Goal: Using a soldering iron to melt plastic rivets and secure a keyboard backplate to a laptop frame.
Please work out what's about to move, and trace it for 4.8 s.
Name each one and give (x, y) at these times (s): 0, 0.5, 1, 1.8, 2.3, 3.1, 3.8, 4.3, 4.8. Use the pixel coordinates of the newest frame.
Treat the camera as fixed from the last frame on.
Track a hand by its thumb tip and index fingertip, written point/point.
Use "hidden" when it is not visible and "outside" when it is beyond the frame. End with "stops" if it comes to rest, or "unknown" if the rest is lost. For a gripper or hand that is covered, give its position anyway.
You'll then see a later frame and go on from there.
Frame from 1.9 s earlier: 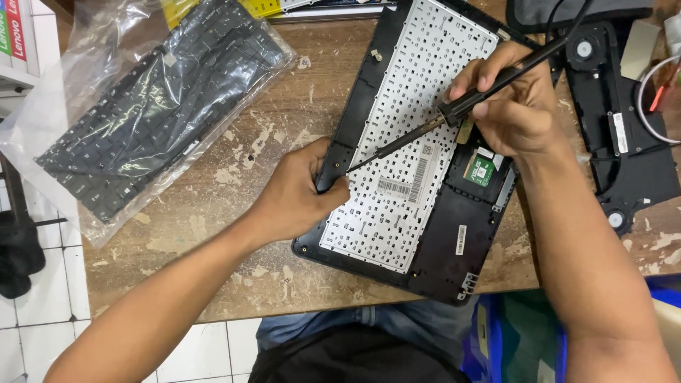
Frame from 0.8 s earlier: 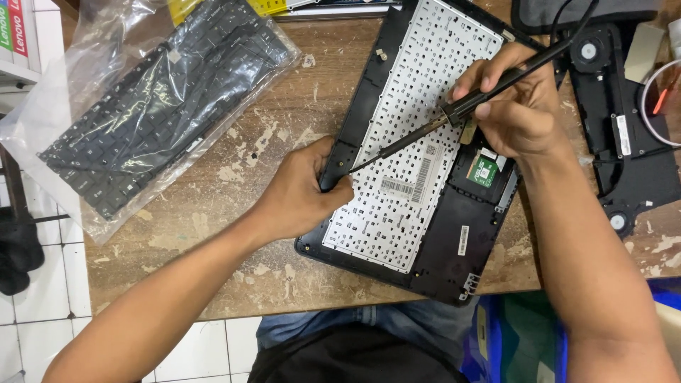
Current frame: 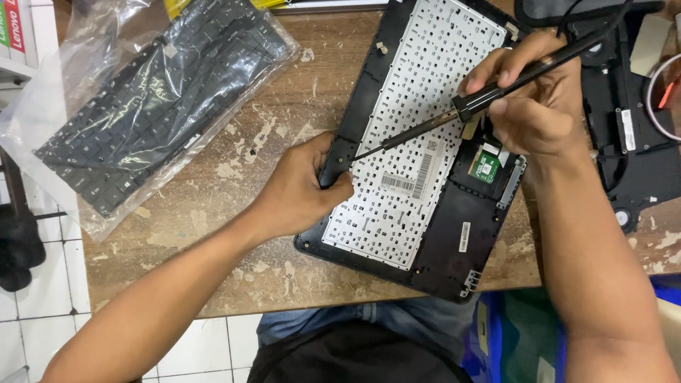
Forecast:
black soldering iron: (466, 105) (459, 110) (457, 109) (461, 120) (464, 128) (466, 125) (506, 93) (524, 88) (531, 84)
left hand: (350, 186)/(359, 166) (350, 187)/(360, 161) (349, 189)/(358, 166) (352, 185)/(358, 165) (354, 181)/(346, 178) (356, 181)/(346, 178) (350, 168)/(352, 161) (352, 174)/(346, 174) (352, 178)/(345, 187)
right hand: (496, 101)/(507, 83) (486, 108)/(497, 88) (481, 109)/(494, 89) (483, 112)/(500, 101) (488, 126)/(505, 114) (491, 126)/(510, 112) (535, 91)/(564, 71) (557, 87)/(580, 62) (561, 77)/(581, 65)

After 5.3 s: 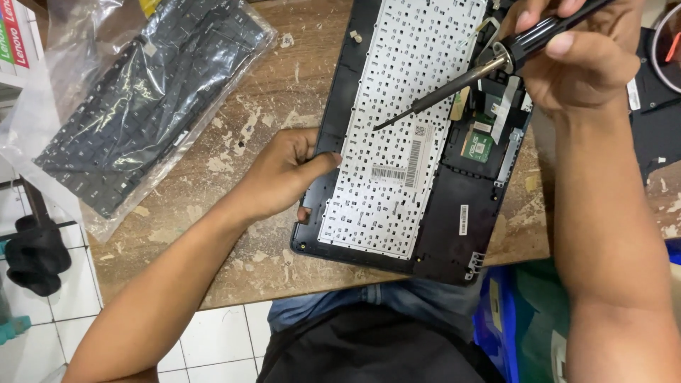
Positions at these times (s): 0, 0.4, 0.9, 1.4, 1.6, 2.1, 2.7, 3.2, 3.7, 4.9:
black soldering iron: (512, 52) (513, 54) (512, 53) (504, 55) (497, 60) (498, 58) (492, 54) (506, 45) (506, 42) (479, 77)
black laptop frame with silver keyboard backplate: (416, 128) (416, 128) (418, 130) (421, 141) (421, 144) (418, 147) (420, 152) (419, 152) (418, 155) (420, 146)
left hand: (339, 160)/(319, 177) (333, 151)/(313, 172) (335, 156)/(313, 175) (354, 152)/(319, 177) (357, 157)/(325, 179) (352, 168)/(325, 174) (347, 161)/(359, 150) (347, 161)/(356, 156) (344, 156)/(361, 143) (334, 166)/(335, 102)
right hand: (550, 37)/(566, 14) (545, 40)/(558, 21) (545, 38)/(563, 18) (536, 41)/(551, 18) (527, 46)/(539, 21) (526, 45)/(536, 23) (523, 36)/(537, 19) (542, 22)/(553, 9) (540, 12)/(540, 10) (512, 43)/(517, 37)

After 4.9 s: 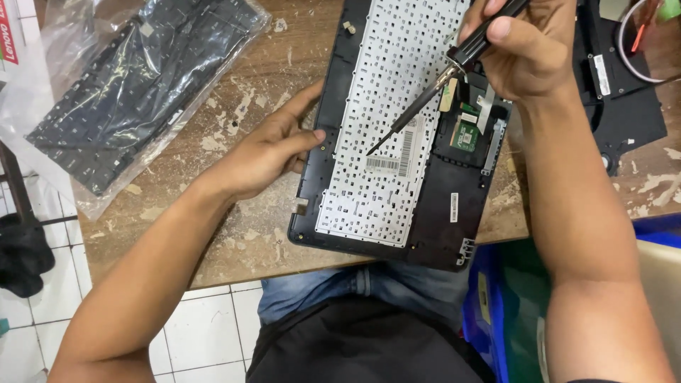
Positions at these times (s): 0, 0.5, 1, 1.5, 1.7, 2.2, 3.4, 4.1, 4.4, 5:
black soldering iron: (462, 56) (457, 64) (461, 66) (461, 71) (450, 75) (443, 86) (463, 66) (457, 69) (459, 65) (445, 50)
black laptop frame with silver keyboard backplate: (406, 121) (400, 125) (392, 119) (397, 118) (397, 118) (397, 119) (393, 136) (398, 151) stops
left hand: (324, 140)/(326, 80) (319, 124)/(321, 74) (325, 128)/(319, 71) (317, 139)/(335, 122) (304, 133)/(335, 113) (303, 132)/(310, 91) (331, 154)/(300, 169) (343, 157)/(298, 184) (343, 164)/(314, 187) (307, 140)/(307, 131)
right hand: (490, 23)/(495, 17) (481, 31)/(484, 26) (485, 33)/(487, 24) (486, 43)/(490, 29) (474, 47)/(477, 34) (464, 61)/(468, 46) (486, 35)/(488, 23) (478, 32)/(478, 26) (479, 30)/(483, 23) (462, 17)/(465, 17)

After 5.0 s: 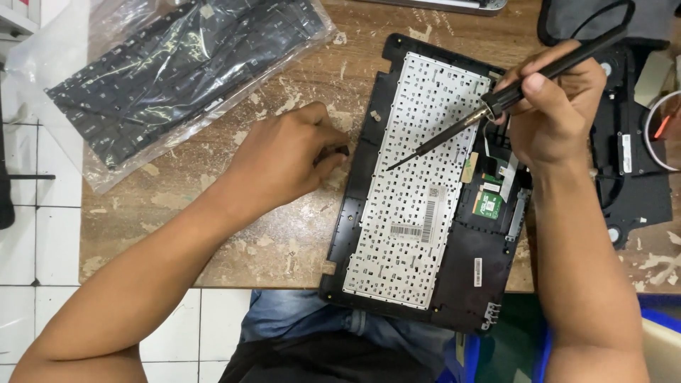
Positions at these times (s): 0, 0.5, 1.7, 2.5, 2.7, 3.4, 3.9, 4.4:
black soldering iron: (499, 101) (498, 92) (504, 66) stops
small black plastic piece: (342, 151) (366, 143) (397, 88) (395, 96) stops
left hand: (344, 157)/(345, 147) (363, 156)/(364, 142) (394, 94)/(402, 89) (390, 97)/(399, 96) stops
right hand: (525, 75)/(525, 75) (521, 63)/(522, 72) (534, 39)/(531, 53) stops

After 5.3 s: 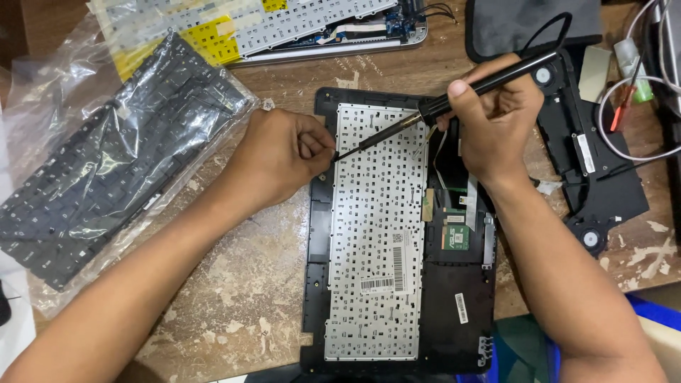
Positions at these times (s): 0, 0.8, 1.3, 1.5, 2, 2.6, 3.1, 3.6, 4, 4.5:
black soldering iron: (433, 110) (432, 115) (432, 117) (433, 118) (435, 121) stops
right hand: (456, 79)/(465, 90) (452, 90)/(466, 94) (454, 90)/(469, 97) (454, 89)/(468, 95) (454, 95)/(469, 100) (455, 100)/(471, 101) (460, 99)/(471, 102) (460, 100)/(471, 102) stops

